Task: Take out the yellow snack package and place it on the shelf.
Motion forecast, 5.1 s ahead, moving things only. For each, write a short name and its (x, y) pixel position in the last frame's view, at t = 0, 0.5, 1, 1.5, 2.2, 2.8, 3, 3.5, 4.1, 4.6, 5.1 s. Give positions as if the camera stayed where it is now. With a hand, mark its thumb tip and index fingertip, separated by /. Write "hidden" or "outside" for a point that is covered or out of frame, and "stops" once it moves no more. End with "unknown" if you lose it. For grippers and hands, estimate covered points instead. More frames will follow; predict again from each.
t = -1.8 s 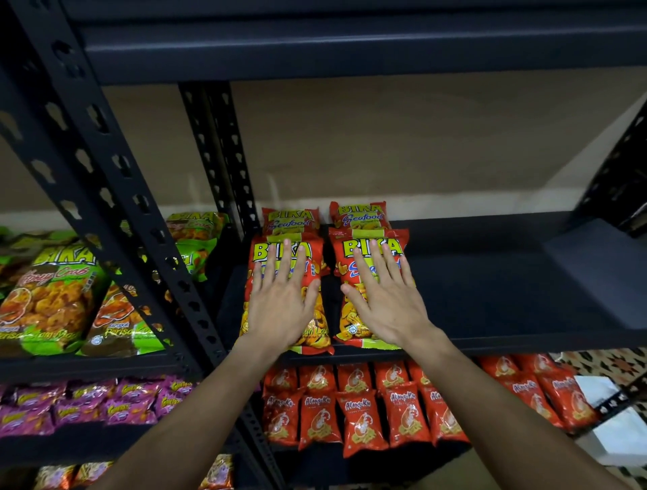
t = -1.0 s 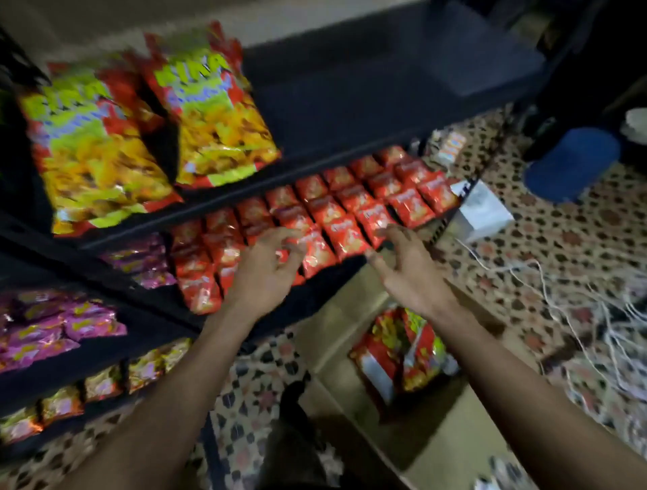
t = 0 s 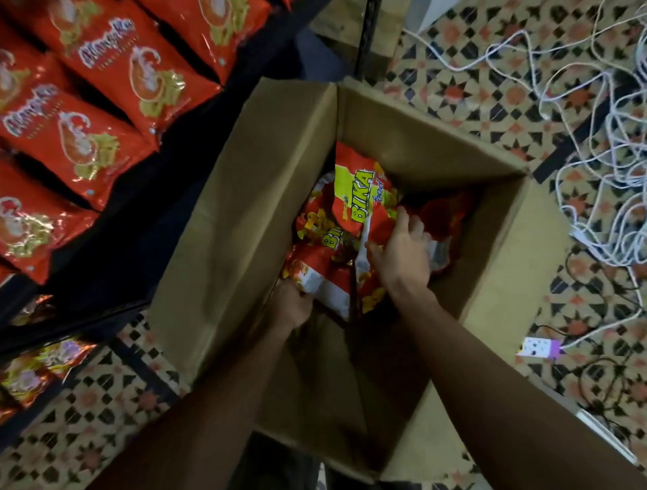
red and yellow BIKA snack bag: (376, 258) (381, 256) (409, 290) outside hidden hidden hidden hidden hidden hidden hidden
red and yellow BIKA snack bag: (321, 280) (319, 279) (326, 324) (347, 394) hidden hidden hidden hidden hidden hidden hidden
left hand: (311, 294)/(301, 293) (321, 269)/(310, 278) (334, 306)/(320, 302) (360, 397)/(319, 361) unknown
right hand: (369, 242)/(403, 209) (397, 246)/(403, 226) (420, 261)/(428, 239) outside unknown

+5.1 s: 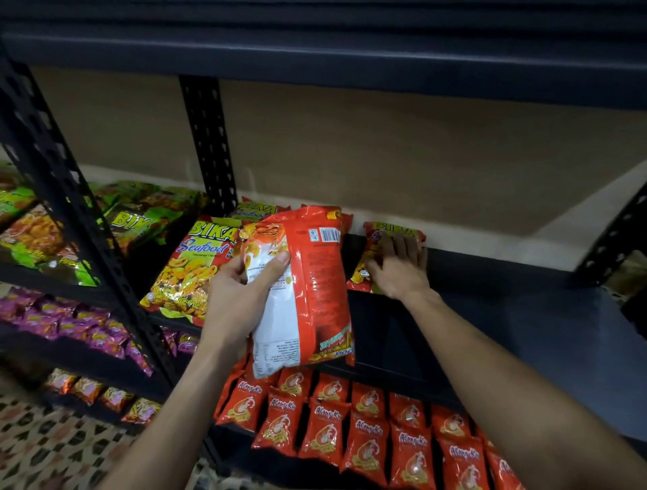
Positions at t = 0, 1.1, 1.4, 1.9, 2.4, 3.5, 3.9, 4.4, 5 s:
red and yellow BIKA snack bag: (384, 259) (393, 233) stops
red and yellow BIKA snack bag: (300, 290) (393, 301) (386, 305) (386, 306) (392, 304) hidden hidden hidden hidden
left hand: (286, 257)/(282, 252) (325, 307)/(359, 286) (404, 298)/(374, 266) (422, 312)/(381, 266) (406, 298)/(371, 266) outside outside outside outside
right hand: (366, 257)/(384, 234) (413, 260)/(417, 264) (397, 267)/(410, 263) (415, 263)/(430, 260) (435, 267)/(444, 261) outside outside outside outside

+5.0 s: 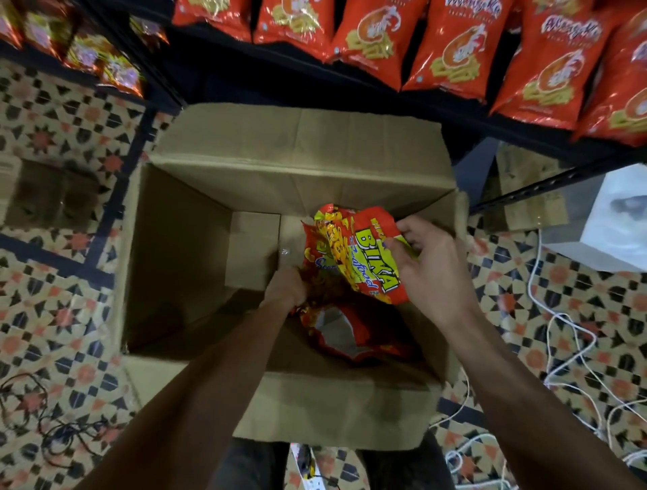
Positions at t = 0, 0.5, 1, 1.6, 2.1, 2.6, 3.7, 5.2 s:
red and yellow BIKA snack bag: (364, 253) (429, 257) hidden hidden hidden hidden hidden hidden
red and yellow BIKA snack bag: (318, 263) (275, 264) hidden hidden hidden hidden hidden hidden
left hand: (305, 282)/(302, 282) (241, 288)/(238, 276) unknown
right hand: (389, 238)/(389, 232) (492, 207)/(476, 191) unknown

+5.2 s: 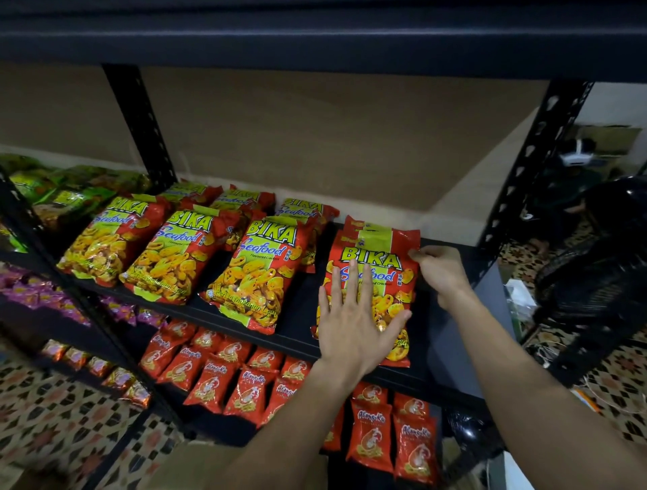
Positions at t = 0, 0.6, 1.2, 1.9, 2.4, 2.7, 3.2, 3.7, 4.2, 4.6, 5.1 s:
red and yellow BIKA snack bag: outside outside outside outside outside outside outside outside (300, 411) (472, 274) (473, 323)
red and yellow BIKA snack bag: hidden hidden hidden outside outside outside outside outside outside (217, 382) (281, 312)
left hand: (407, 309)/(365, 263) (412, 310)/(372, 258) (313, 332)/(308, 316) outside outside unknown
right hand: (409, 250)/(406, 259) (418, 245)/(414, 255) (366, 302)/(372, 290) outside outside outside outside outside (355, 394)/(384, 348) (526, 192)/(527, 137) (463, 260)/(452, 248)

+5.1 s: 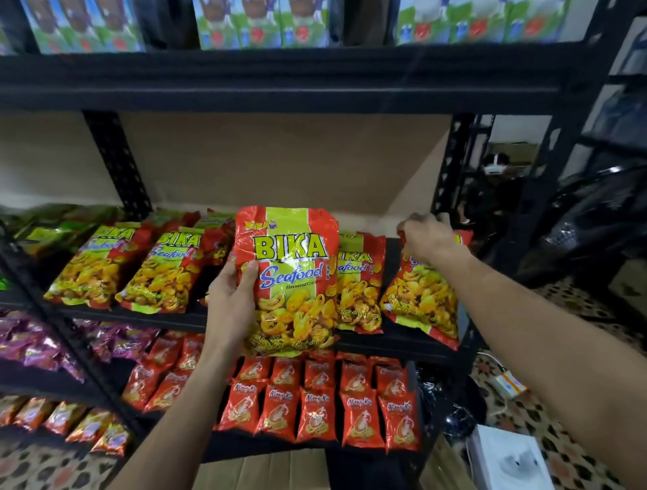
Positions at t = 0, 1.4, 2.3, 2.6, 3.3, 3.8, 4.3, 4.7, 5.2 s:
red and yellow BIKA snack bag: (427, 288) (413, 251) (409, 236) (407, 231) (407, 231) (407, 231) (407, 231) (407, 231) hidden
red and yellow BIKA snack bag: (288, 281) (326, 259) (409, 250) (420, 277) (424, 290) (420, 295) (417, 291) (427, 291) (427, 291)
left hand: (253, 263)/(264, 261) (294, 237)/(305, 240) (372, 246)/(366, 238) (369, 290)/(354, 260) (369, 287)/(351, 255) (369, 287)/(351, 254) (364, 276)/(336, 250) (304, 319)/(294, 305) outside
right hand: (413, 242)/(403, 235) (392, 244)/(405, 230) (453, 229)/(450, 221) (467, 258)/(468, 248) (404, 273)/(418, 255) (399, 282)/(412, 262) (399, 279)/(416, 266) (367, 318)/(383, 301) outside

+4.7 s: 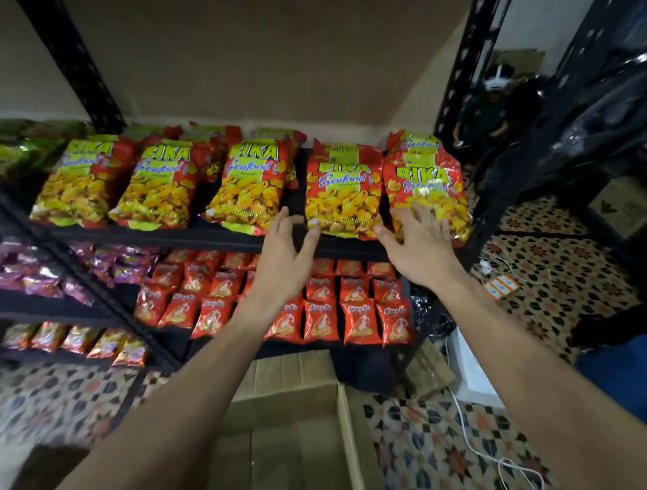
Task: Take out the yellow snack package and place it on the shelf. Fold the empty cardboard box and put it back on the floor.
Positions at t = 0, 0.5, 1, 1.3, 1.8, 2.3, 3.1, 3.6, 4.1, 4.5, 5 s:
open brown cardboard box: (288, 429) (288, 429) (243, 480) (233, 488) outside outside outside outside outside outside outside
left hand: (316, 228)/(303, 217) (204, 467)/(208, 459) outside outside outside outside outside outside outside outside outside
right hand: (378, 226)/(392, 210) (330, 433)/(338, 407) (342, 458)/(362, 430) (349, 457)/(358, 427) outside/(275, 460) outside outside outside outside outside outside

